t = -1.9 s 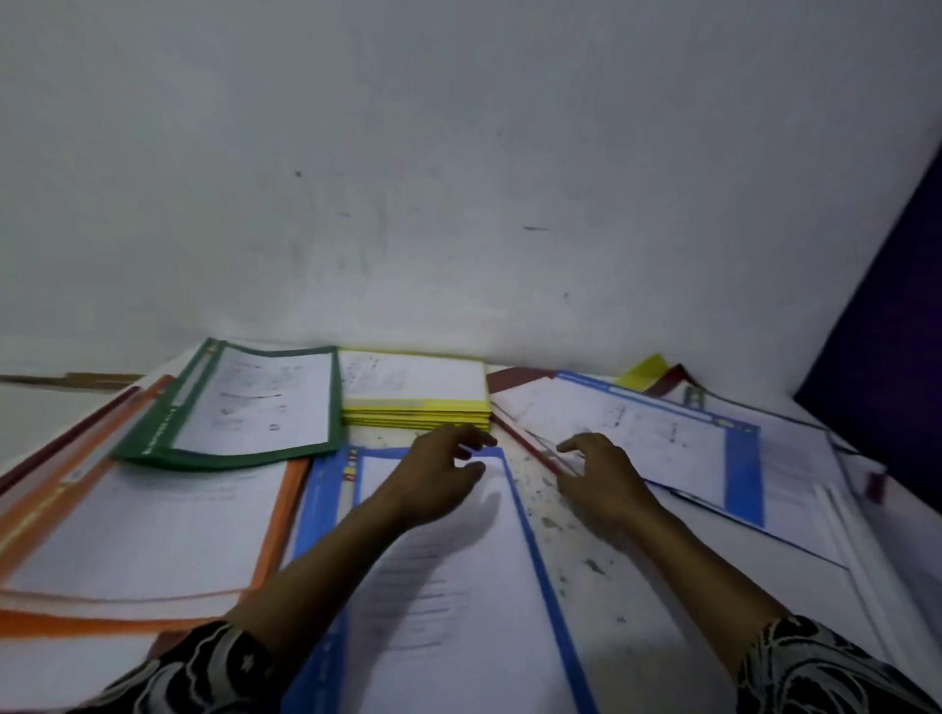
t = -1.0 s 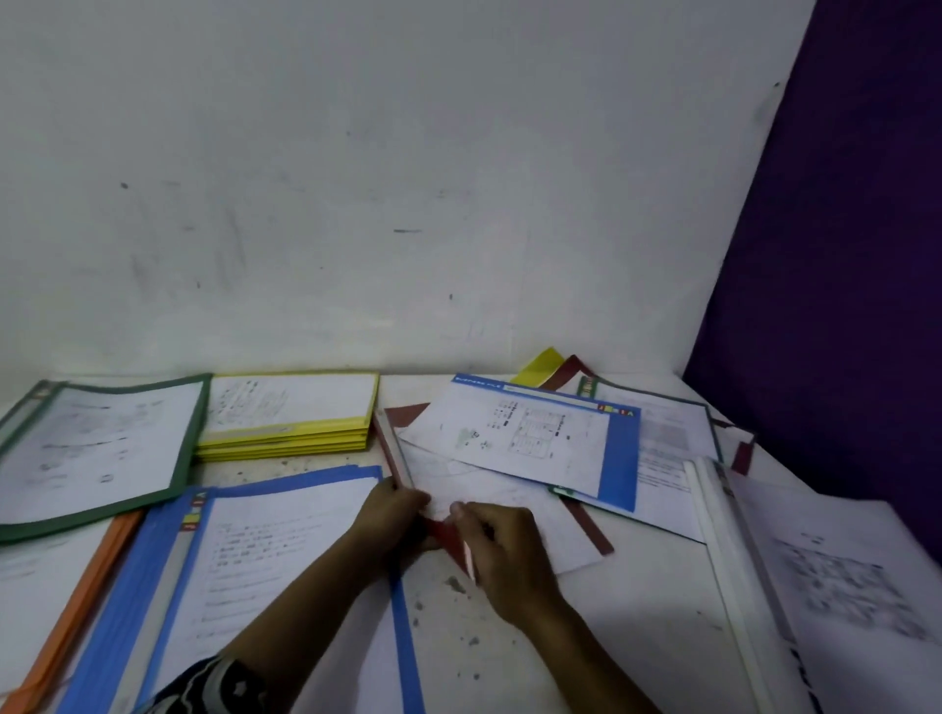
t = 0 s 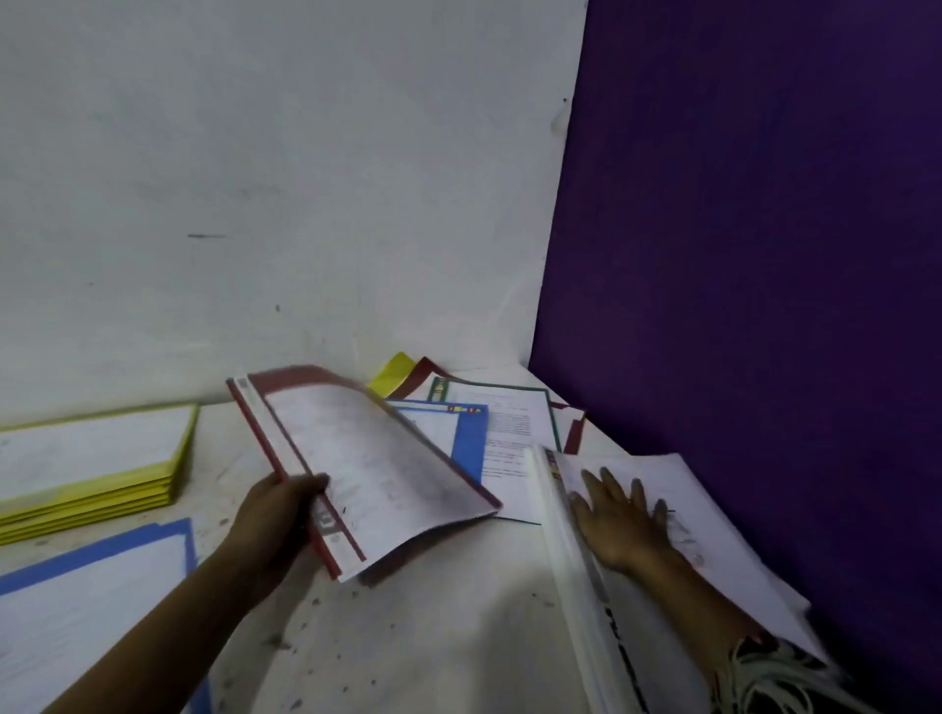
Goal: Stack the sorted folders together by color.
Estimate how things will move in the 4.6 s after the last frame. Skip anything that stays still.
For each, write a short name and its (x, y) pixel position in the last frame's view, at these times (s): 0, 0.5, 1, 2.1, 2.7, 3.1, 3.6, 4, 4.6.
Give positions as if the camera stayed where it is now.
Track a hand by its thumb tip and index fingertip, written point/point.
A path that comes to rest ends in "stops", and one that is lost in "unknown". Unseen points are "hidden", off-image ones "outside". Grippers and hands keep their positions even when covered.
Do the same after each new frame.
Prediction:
dark red folder: (361, 464) (387, 471) (395, 464) (377, 495) (339, 518) (305, 440) (305, 460) (298, 451) hidden
dark red folder with white tag: (493, 408) (501, 397) (499, 400) (470, 325) (374, 495) (340, 436) (332, 456) (311, 450) hidden
left hand: (323, 488)/(325, 472) (341, 502)/(319, 489) (345, 505)/(319, 477) (311, 508)/(296, 500) (316, 498)/(288, 481) (223, 472)/(230, 434) (233, 506)/(204, 466) (207, 515)/(207, 479) unknown
right hand: (575, 495)/(587, 472) (564, 434)/(575, 427) (571, 414)/(588, 390) (575, 358)/(572, 332) (465, 525)/(493, 479) (427, 443)/(432, 426) (434, 469)/(437, 433) (421, 442)/(418, 415) outside

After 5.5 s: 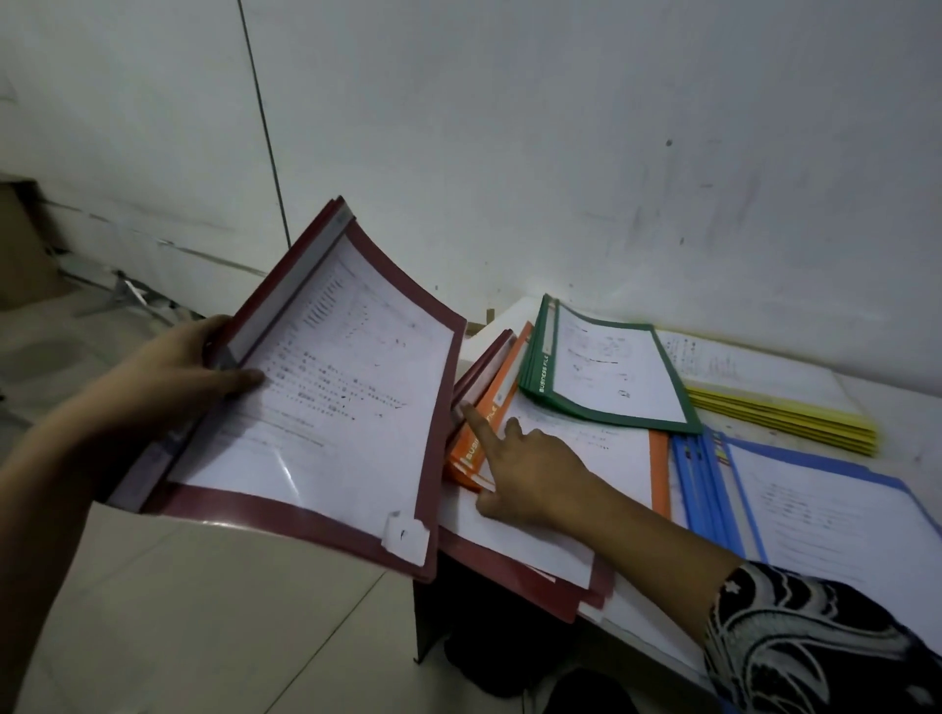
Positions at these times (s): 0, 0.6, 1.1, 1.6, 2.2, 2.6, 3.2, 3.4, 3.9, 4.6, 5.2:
dark red folder: (316, 405) (324, 401) (483, 438) (496, 459) hidden hidden hidden hidden hidden hidden hidden
dark red folder with white tag: (324, 405) (334, 408) (502, 443) (512, 457) (499, 519) stops
stack of orange folders: (567, 449) (579, 448) (608, 420) (588, 421) (528, 444) stops
left hand: (260, 383)/(264, 343) (279, 373)/(283, 328) (457, 394)/(457, 376) (477, 408)/(465, 362) (521, 369)/(520, 345) (836, 438)/(855, 440) outside outside outside outside outside
right hand: (479, 490)/(461, 398) (564, 415)/(572, 352) (634, 422)/(630, 416) (592, 412)/(591, 393) (582, 399)/(545, 408) (824, 387)/(774, 386) outside outside outside outside unknown

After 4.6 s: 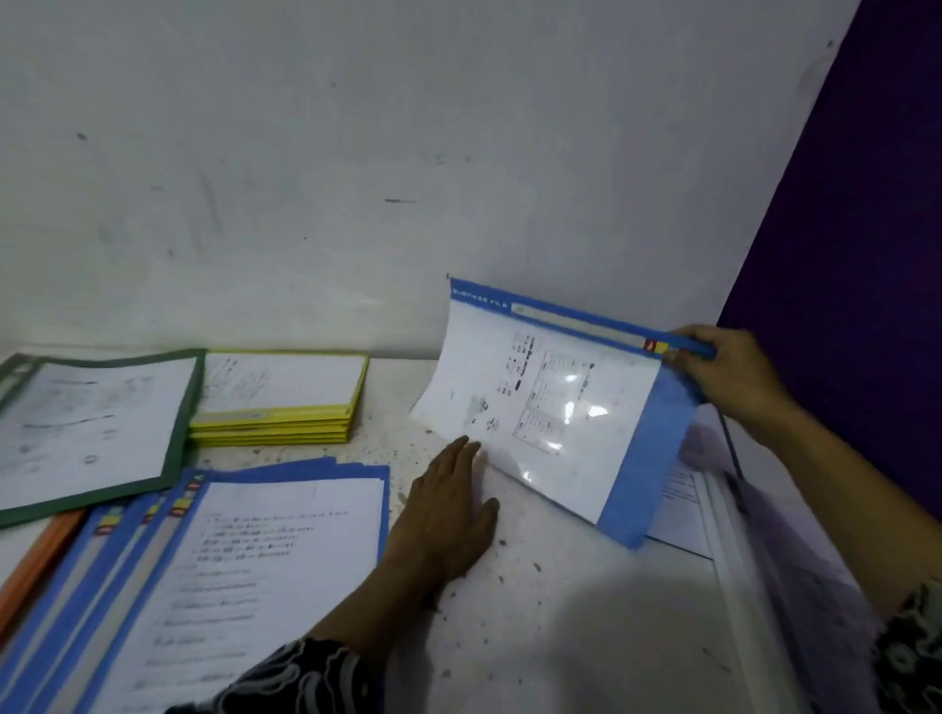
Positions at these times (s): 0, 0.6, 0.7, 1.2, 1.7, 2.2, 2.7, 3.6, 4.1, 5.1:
blue folder: (559, 412) (495, 381) (423, 311) (348, 627) (352, 620) (368, 579) (408, 410) (404, 616) (472, 498) (472, 498)
stack of blue folders: (221, 589) (221, 589) (221, 589) (221, 589) outside (308, 636) (341, 443) (371, 651) (222, 683) (222, 683)
green folder: (689, 493) (689, 493) (689, 493) (689, 493) (689, 493) (689, 493) (689, 493) (689, 493) (644, 458) (606, 460)
left hand: (499, 489)/(476, 429) (327, 292)/(329, 273) (210, 282)/(222, 279) (133, 613)/(98, 594) (211, 574)/(145, 538) (245, 534)/(223, 471) (248, 456)/(232, 408) (363, 552)/(318, 471) (425, 561)/(434, 505) (434, 554)/(433, 504)
right hand: (672, 350)/(664, 344) (568, 145)/(638, 45) (543, 181)/(661, 69) (409, 559)/(418, 529) (412, 572)/(436, 531) (414, 538)/(450, 489) (455, 489)/(454, 458) (506, 554)/(534, 528) (542, 498)/(585, 495) (568, 472)/(558, 460)

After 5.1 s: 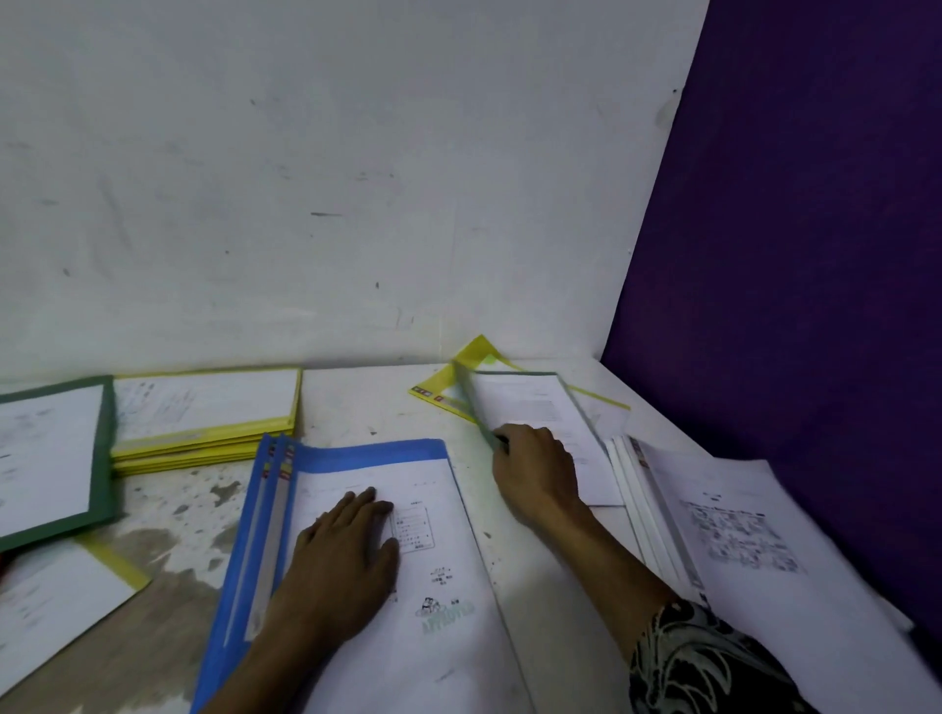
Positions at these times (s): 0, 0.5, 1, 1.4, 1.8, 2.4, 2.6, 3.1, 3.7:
green folder: (537, 434) (406, 478) (302, 470) (145, 509) (223, 483) (180, 496) (209, 427) (390, 384) (459, 407)
stack of green folders: (47, 459) (47, 459) (47, 459) outside (22, 475) outside (37, 294) (399, 355) (445, 393)
left hand: (398, 536)/(390, 494) (352, 503)/(358, 484) (100, 488)/(116, 474) outside outside outside outside (228, 499)/(212, 436) (390, 447)/(369, 426)
right hand: (507, 447)/(498, 440) (360, 568)/(389, 495) (357, 453)/(378, 430) (237, 490)/(232, 459) (257, 521)/(296, 469) (236, 487)/(278, 457) (295, 448)/(289, 422) (449, 413)/(462, 378) (531, 465)/(539, 417)

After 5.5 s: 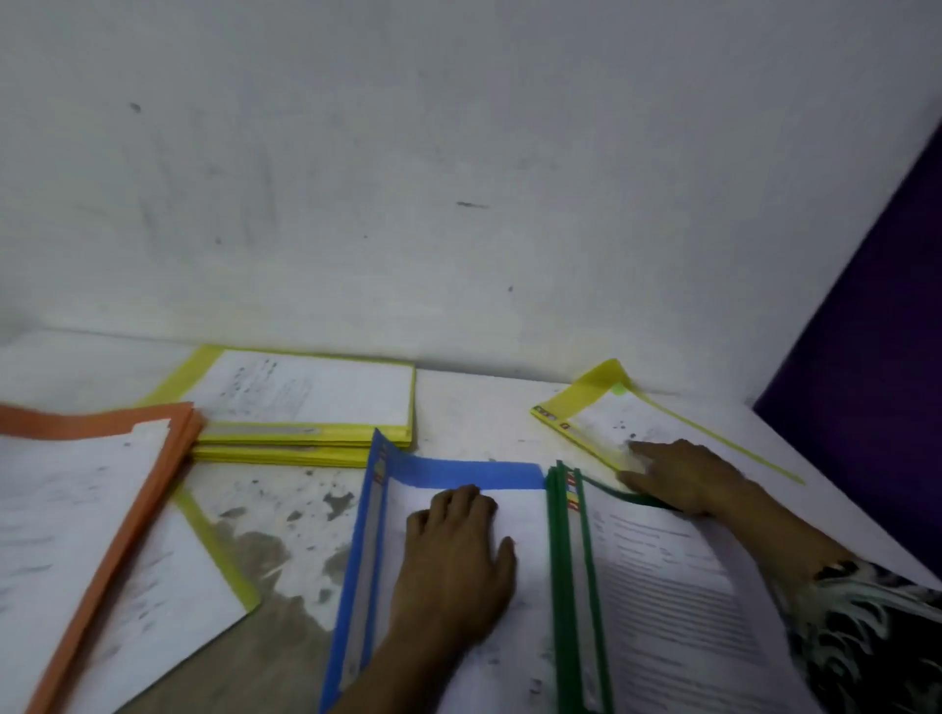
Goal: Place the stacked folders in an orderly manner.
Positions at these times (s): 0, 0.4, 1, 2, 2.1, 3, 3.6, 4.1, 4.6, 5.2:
yellow folder with green tag: (648, 434) (645, 394) (475, 380) (259, 381) (260, 373) (457, 428) (515, 383) (702, 496) (608, 508) (608, 508)
stack of yellow folders: (294, 402) (294, 402) (294, 402) (294, 402) (296, 387) (444, 437) (503, 390) (696, 505) (597, 525) (597, 525)
yellow folder: (169, 596) (169, 596) (169, 596) (169, 596) (169, 596) (169, 596) (169, 596) (156, 615) (165, 603) (121, 618)
left hand: (512, 530)/(495, 497) (509, 538)/(485, 513) (321, 475)/(327, 441) (138, 528)/(78, 457) (140, 527)/(76, 456) (371, 394)/(393, 352) (453, 415)/(441, 416) (247, 613)/(250, 515) (150, 636)/(161, 540) (41, 663)/(7, 545)
right hand: (626, 480)/(634, 451) (667, 435)/(653, 434) (523, 357)/(485, 364) (309, 431)/(279, 403) (299, 391)/(277, 375) (534, 394)/(517, 380) (579, 488)/(576, 458) (804, 510)/(791, 488) (459, 533)/(462, 503) (115, 635)/(223, 560)

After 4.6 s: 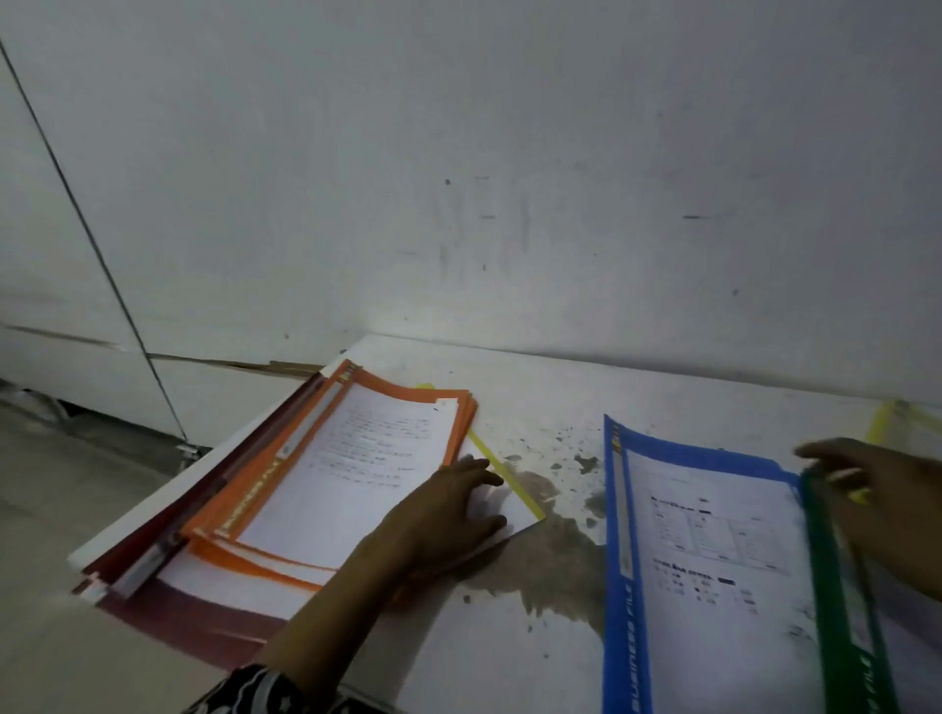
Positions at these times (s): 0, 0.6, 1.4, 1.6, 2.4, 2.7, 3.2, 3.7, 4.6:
yellow folder with green tag: (910, 442) (910, 442) (910, 442) (910, 442) hidden hidden hidden outside hidden
stack of yellow folders: (901, 449) (901, 449) (901, 449) (901, 449) (901, 449) (901, 449) outside outside outside
yellow folder: (493, 501) (451, 509) (481, 423) (581, 343) outside outside outside outside outside
left hand: (492, 515)/(486, 461) (435, 518)/(403, 452) (431, 511)/(398, 452) (461, 478)/(436, 446) outside/(883, 462) (901, 505)/(840, 486) outside/(912, 465) outside outside
right hand: (722, 478)/(723, 457) (465, 515)/(514, 487) (577, 371)/(570, 339) (687, 341)/(686, 309) outside outside outside outside outside

